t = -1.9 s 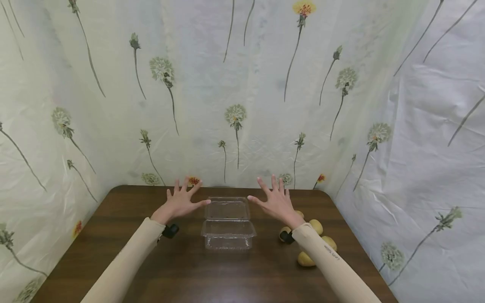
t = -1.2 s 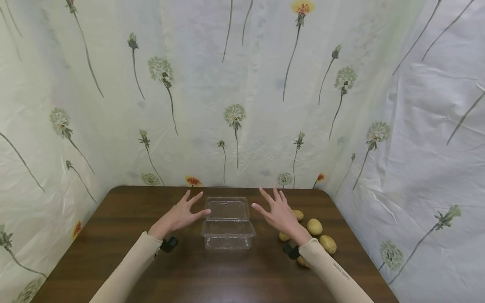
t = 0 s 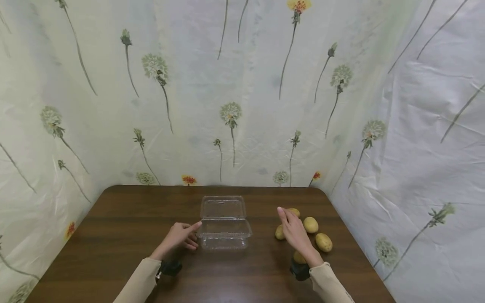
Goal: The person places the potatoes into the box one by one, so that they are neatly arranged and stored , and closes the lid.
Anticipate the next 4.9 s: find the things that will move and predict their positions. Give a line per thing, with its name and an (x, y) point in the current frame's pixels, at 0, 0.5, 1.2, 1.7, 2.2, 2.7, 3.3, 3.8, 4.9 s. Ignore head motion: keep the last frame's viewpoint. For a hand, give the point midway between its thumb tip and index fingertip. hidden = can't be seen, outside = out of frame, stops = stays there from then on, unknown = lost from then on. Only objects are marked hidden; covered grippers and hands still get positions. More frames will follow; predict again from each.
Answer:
right hand: (287, 206) (292, 210) (295, 216) (291, 221) (292, 222) (291, 225) (290, 224) (289, 224) (285, 224)

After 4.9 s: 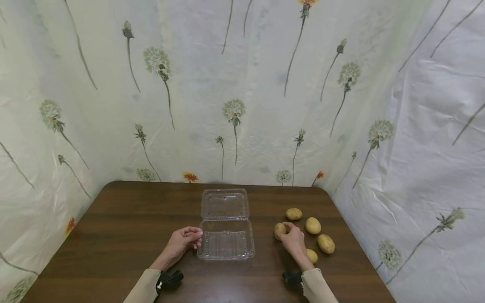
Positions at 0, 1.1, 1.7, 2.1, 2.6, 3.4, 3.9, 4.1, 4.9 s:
small yellow potato: (280, 231) (278, 225) (271, 221) (264, 219) (246, 218) (231, 217) (222, 220) (219, 222) (213, 229)
right hand: (288, 224) (285, 219) (280, 216) (273, 213) (255, 212) (241, 211) (232, 215) (229, 217) (222, 224)

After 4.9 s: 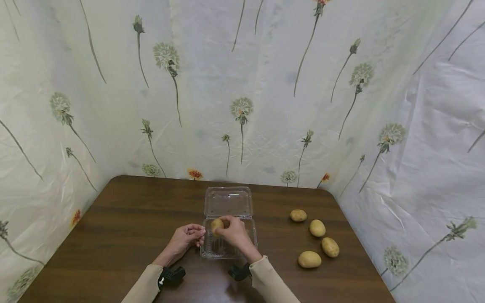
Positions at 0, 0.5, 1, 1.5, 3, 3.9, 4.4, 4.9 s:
right hand: (227, 223) (225, 225) (223, 228) (224, 230) (227, 230) (228, 228) (231, 225) (239, 227)

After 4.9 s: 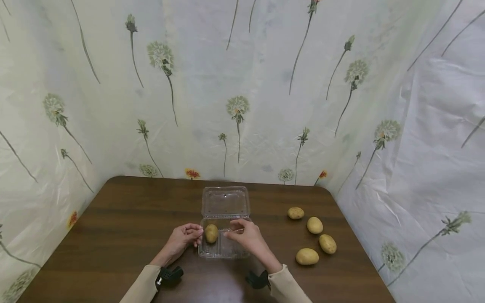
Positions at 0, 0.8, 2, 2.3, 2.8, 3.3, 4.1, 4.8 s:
right hand: (236, 225) (264, 228) (297, 240) (311, 240) (320, 242) (318, 248) (315, 249) (314, 254)

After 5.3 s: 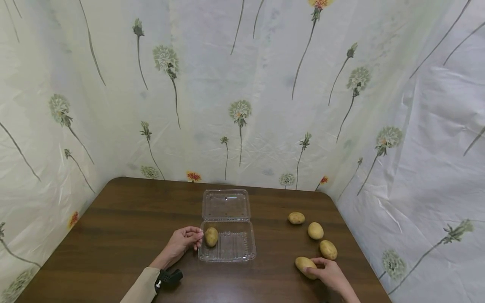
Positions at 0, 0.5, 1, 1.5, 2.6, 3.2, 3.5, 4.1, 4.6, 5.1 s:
large oval yellow potato: (306, 268) (306, 267) (306, 263) (304, 256) (293, 243) (286, 237) (281, 234) (267, 230) (252, 227) (243, 226)
right hand: (314, 261) (313, 260) (313, 256) (312, 248) (301, 236) (294, 231) (289, 228) (276, 225) (261, 222) (252, 222)

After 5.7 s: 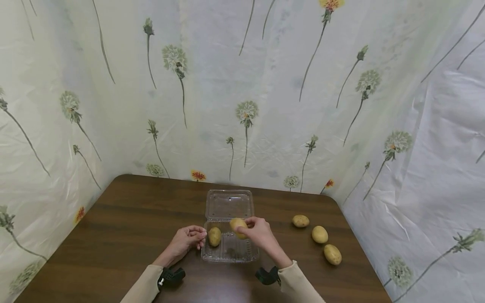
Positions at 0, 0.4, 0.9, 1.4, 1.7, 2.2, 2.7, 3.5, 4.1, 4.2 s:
large oval yellow potato: (239, 228) (233, 231) (229, 234) (229, 235) (228, 235) stops
right hand: (249, 224) (243, 228) (240, 231) stops

